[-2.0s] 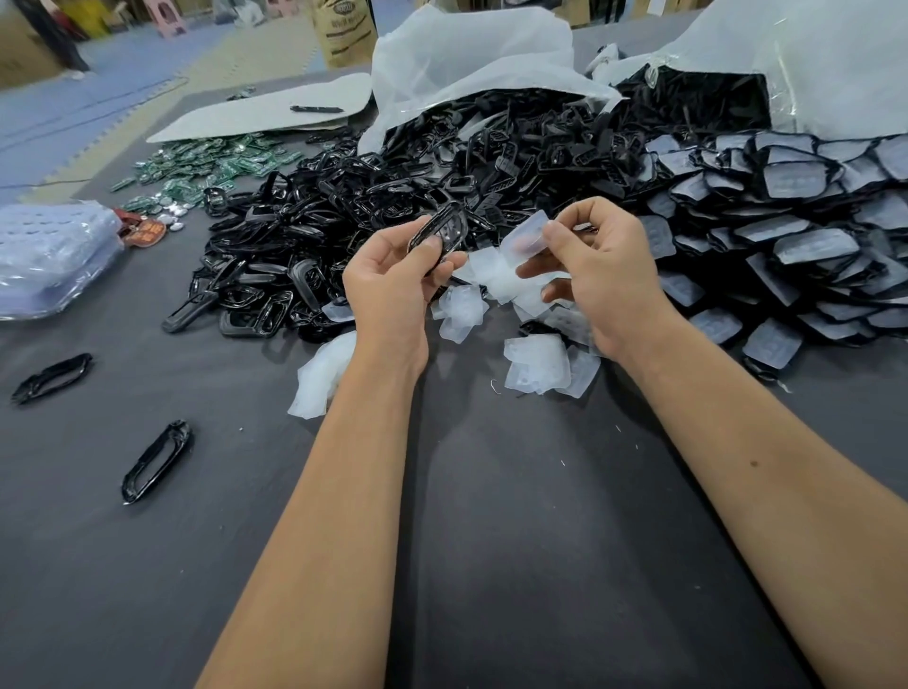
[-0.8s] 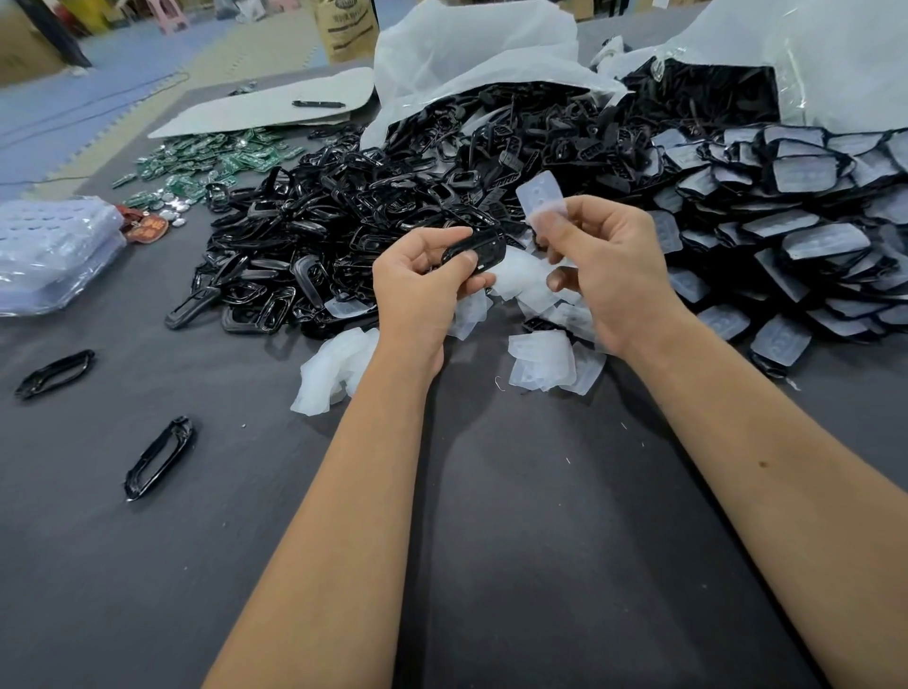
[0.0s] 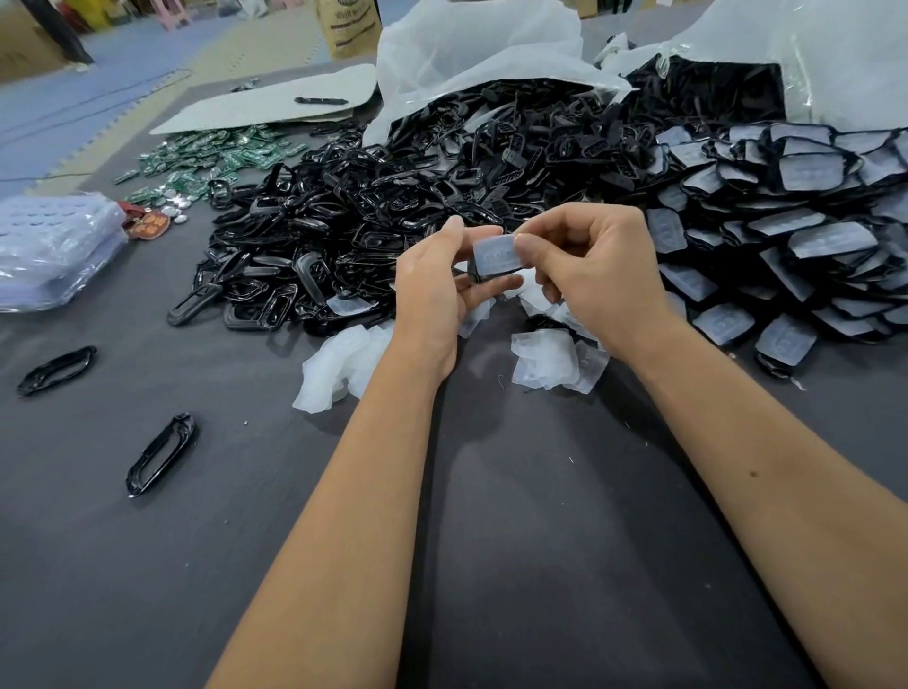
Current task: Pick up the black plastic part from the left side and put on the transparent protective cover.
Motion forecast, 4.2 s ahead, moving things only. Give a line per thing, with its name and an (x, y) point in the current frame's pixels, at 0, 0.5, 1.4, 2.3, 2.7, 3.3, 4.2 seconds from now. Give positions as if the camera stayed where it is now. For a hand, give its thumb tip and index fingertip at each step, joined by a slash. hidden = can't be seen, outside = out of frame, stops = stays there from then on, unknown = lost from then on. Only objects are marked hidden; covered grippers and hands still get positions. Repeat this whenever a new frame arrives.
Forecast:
black key fob shell: (494, 259) (499, 262) (502, 260) (503, 261) (504, 261) (506, 262) (512, 255)
left hand: (454, 226)/(500, 250) (470, 237)/(506, 243) (497, 263)/(507, 245) (488, 235)/(505, 245) (485, 239)/(508, 246) (498, 263)/(508, 243) (499, 261)/(511, 243)
right hand: (521, 242)/(520, 246) (521, 246)/(530, 249) (524, 240)/(535, 250) (521, 241)/(534, 254) (525, 239)/(536, 253) (525, 240)/(541, 254) (516, 246)/(531, 255)

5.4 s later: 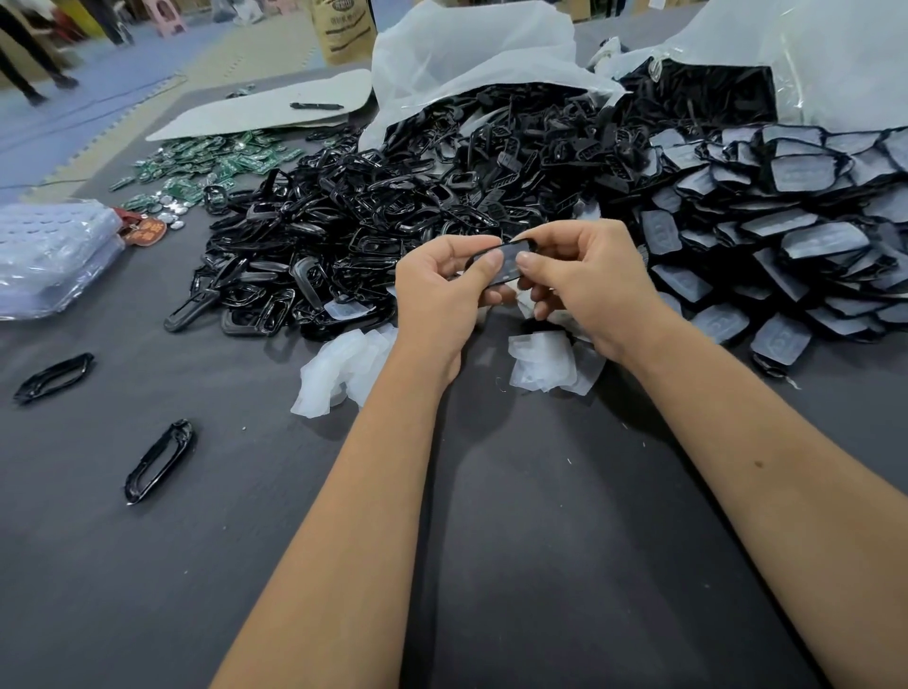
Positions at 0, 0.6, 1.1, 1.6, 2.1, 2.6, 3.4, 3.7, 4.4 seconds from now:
black key fob shell: (501, 263) (477, 259) (489, 234) (494, 230) (511, 246) (502, 245) (575, 201) (779, 138) hidden
translucent silicone cover: (508, 261) (477, 255) hidden hidden hidden hidden hidden hidden hidden
left hand: (495, 262)/(497, 250) (459, 239)/(479, 256) (475, 234)/(489, 240) (478, 229)/(488, 239) (494, 238)/(506, 250) (486, 239)/(499, 250) (515, 185)/(545, 206) (736, 116)/(713, 193) (566, 195)/(571, 197)
right hand: (520, 263)/(509, 260) (503, 265)/(497, 251) (516, 249)/(502, 231) (517, 253)/(514, 226) (530, 246)/(521, 219) (521, 253)/(515, 231) (599, 214)/(588, 187) (816, 145)/(781, 121) (639, 163)/(606, 165)

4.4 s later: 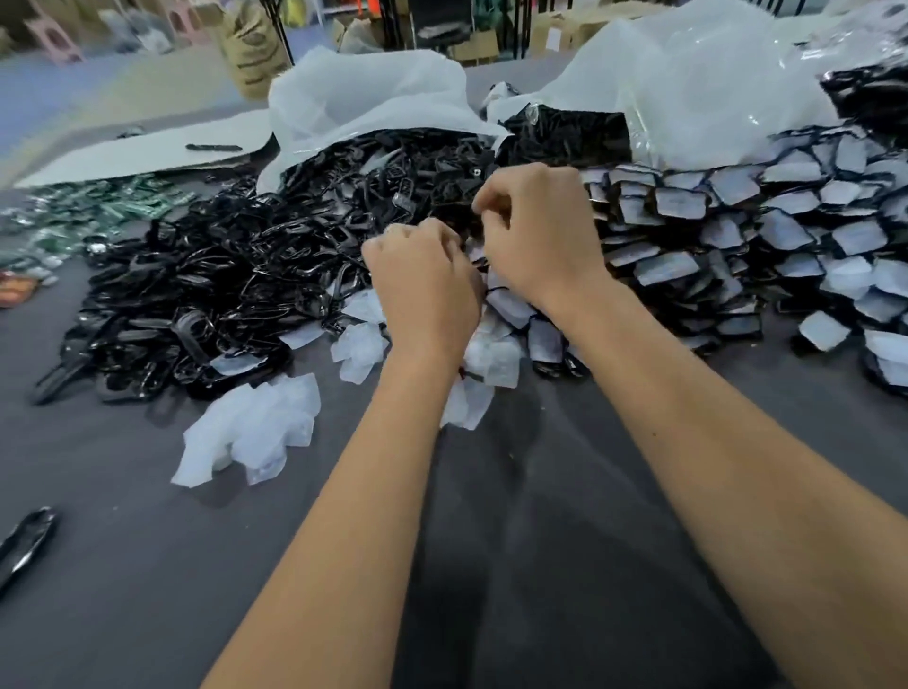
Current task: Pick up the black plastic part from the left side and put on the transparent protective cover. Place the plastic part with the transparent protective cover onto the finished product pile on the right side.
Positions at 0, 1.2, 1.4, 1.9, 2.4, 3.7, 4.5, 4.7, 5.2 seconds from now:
black key fob shell: hidden (369, 285) (370, 298) (371, 311) (375, 315) (356, 291) stops
black button insert: (457, 216) (418, 270) (425, 265) (380, 313) (381, 316) (363, 289) stops
translucent silicone cover: hidden hidden hidden hidden hidden hidden (379, 326) (377, 326) (427, 279)
left hand: (443, 238)/(451, 239) (342, 291)/(357, 271) (348, 312)/(353, 290) (350, 323)/(375, 298) (355, 320)/(375, 302) (351, 306)/(342, 290) (354, 312)/(341, 306) (362, 313)/(351, 307) (350, 317)/(342, 303)
right hand: (501, 209)/(475, 210) (416, 288)/(408, 272) (422, 278)/(417, 280) (401, 301)/(393, 301) (401, 302)/(396, 303) (385, 302)/(405, 289) (370, 335)/(388, 331) (376, 304)/(377, 330) (430, 287)/(412, 265)

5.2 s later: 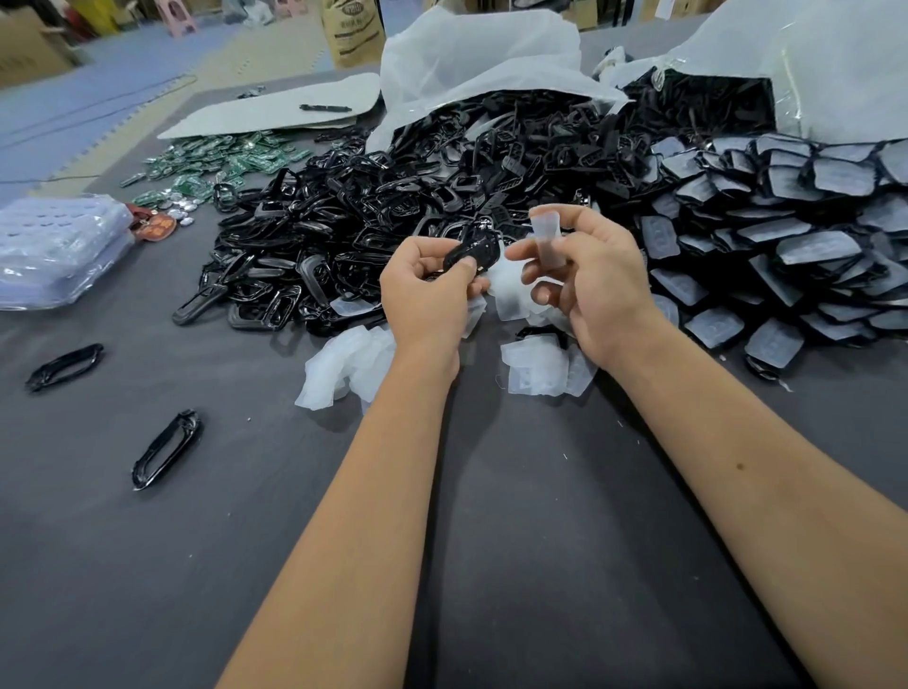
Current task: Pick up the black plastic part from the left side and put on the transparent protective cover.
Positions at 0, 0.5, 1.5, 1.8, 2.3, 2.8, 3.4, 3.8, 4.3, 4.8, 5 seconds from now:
black key fob shell: (472, 253) (480, 254) (497, 262) (500, 262) (506, 261) (509, 258) (508, 264) stops
translucent silicone cover: (548, 239) (574, 229) (504, 257) (506, 258) (510, 260) stops
left hand: (463, 272)/(459, 256) (471, 270)/(472, 246) (457, 232)/(495, 248) (469, 237)/(502, 243) (497, 267)/(506, 244) (495, 270)/(505, 244) (498, 272)/(509, 248) (503, 270)/(504, 250) (500, 264)/(500, 254) stops
right hand: (549, 247)/(535, 224) (559, 234)/(529, 230) (520, 240)/(530, 245) (525, 239)/(532, 249) (528, 237)/(538, 247) (515, 246)/(544, 235) (524, 250)/(524, 253) (524, 247)/(522, 253) (520, 257)/(516, 257) (519, 260)/(523, 258) (531, 257)/(527, 260)

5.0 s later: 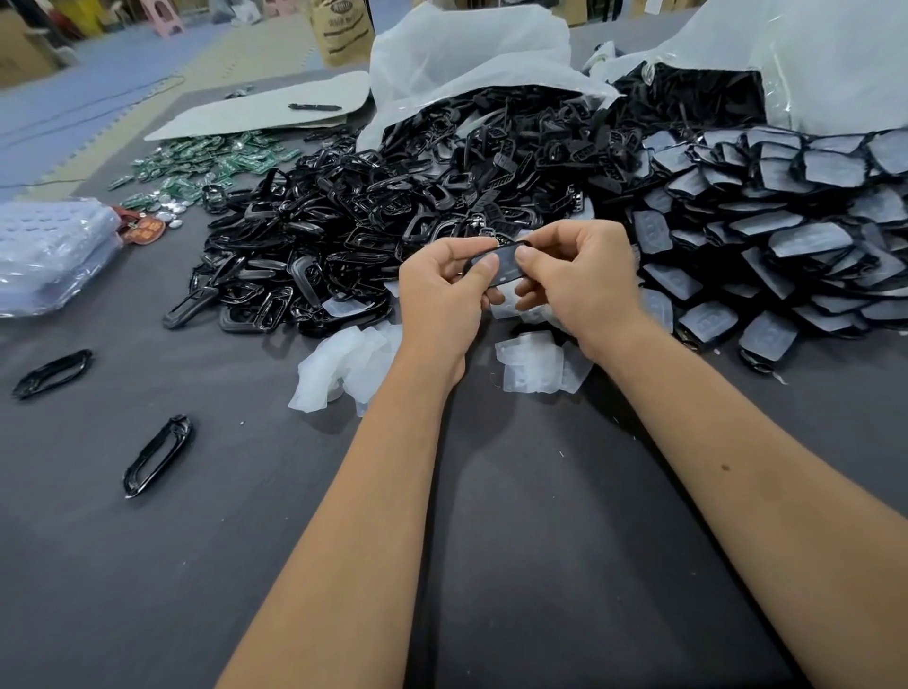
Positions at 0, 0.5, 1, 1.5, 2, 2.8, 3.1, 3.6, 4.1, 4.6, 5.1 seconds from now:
black key fob shell: (497, 264) (495, 263) (469, 262) (486, 232) (486, 238) (487, 240) (501, 254) (501, 239) (507, 231) (499, 236) (661, 171)
black button insert: hidden hidden hidden (490, 236) (490, 242) (491, 244) (504, 258) (502, 245) (508, 237) (502, 241) hidden
translucent silicone cover: (502, 264) (499, 263) (472, 258) hidden hidden hidden hidden hidden hidden hidden hidden
left hand: (488, 265)/(493, 252) (489, 268)/(491, 250) (457, 267)/(472, 254) (471, 245)/(478, 238) (473, 245)/(481, 246) (470, 247)/(481, 250) (486, 255)/(499, 257) (485, 241)/(497, 251) (491, 246)/(504, 243) (487, 256)/(494, 240) (619, 184)/(624, 160)
right hand: (524, 254)/(519, 257) (519, 242)/(516, 263) (490, 273)/(489, 254) (507, 243)/(505, 253) (510, 260)/(512, 232) (510, 256)/(505, 240) (515, 257)/(512, 232) (514, 246)/(523, 221) (525, 241)/(525, 214) (513, 251)/(519, 219) (693, 177)/(666, 162)

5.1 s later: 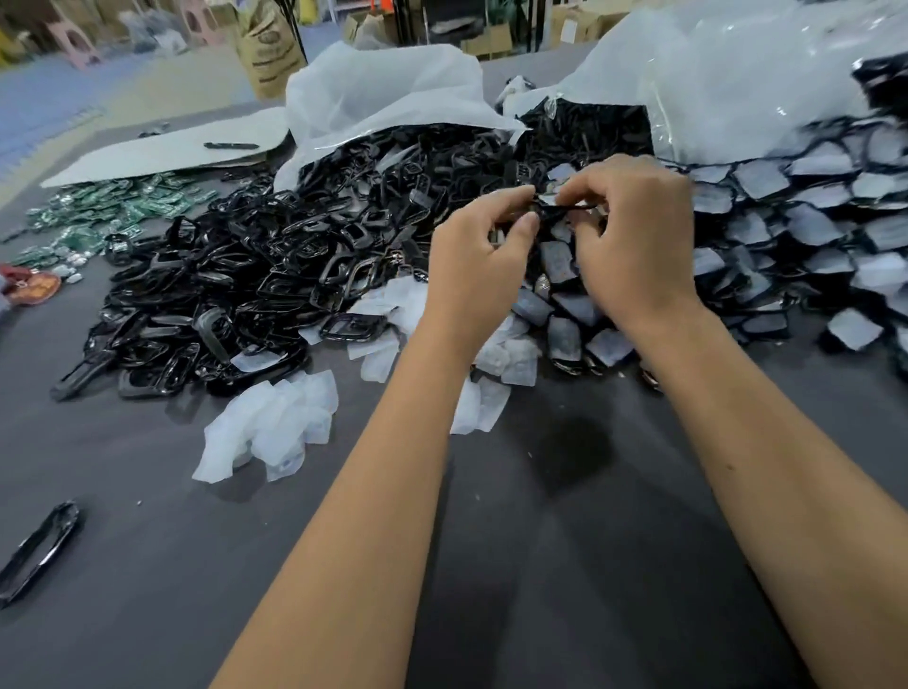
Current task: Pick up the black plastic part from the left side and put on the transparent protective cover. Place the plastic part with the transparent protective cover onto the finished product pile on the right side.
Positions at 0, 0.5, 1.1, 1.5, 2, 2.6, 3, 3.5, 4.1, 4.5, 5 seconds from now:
black key fob shell: (556, 207) (646, 178) hidden hidden hidden hidden hidden hidden hidden hidden hidden
black key fob shell: (353, 328) (353, 328) (369, 328) (379, 329) (337, 261) (358, 303) (387, 306) (379, 291) (402, 301) (404, 301) (409, 306)
black button insert: hidden hidden hidden hidden (419, 267) (436, 273) (441, 256) (426, 263) (417, 293) (416, 298) (417, 305)
left hand: (519, 221)/(523, 197) (637, 191)/(623, 155) (405, 270)/(386, 256) (375, 288)/(353, 282) (349, 293)/(335, 293) (377, 304)/(364, 254) (383, 295)/(375, 301) (353, 293)/(362, 290) (380, 295)/(405, 282) (379, 292)/(402, 281) (389, 293)/(404, 287)
right hand: (586, 212)/(560, 199) (696, 153)/(647, 154) (485, 250)/(444, 230) (477, 253)/(452, 244) (426, 281)/(427, 268) (428, 295)/(423, 259) (430, 267)/(430, 258) (437, 279)/(441, 262) (429, 281)/(442, 283) stops

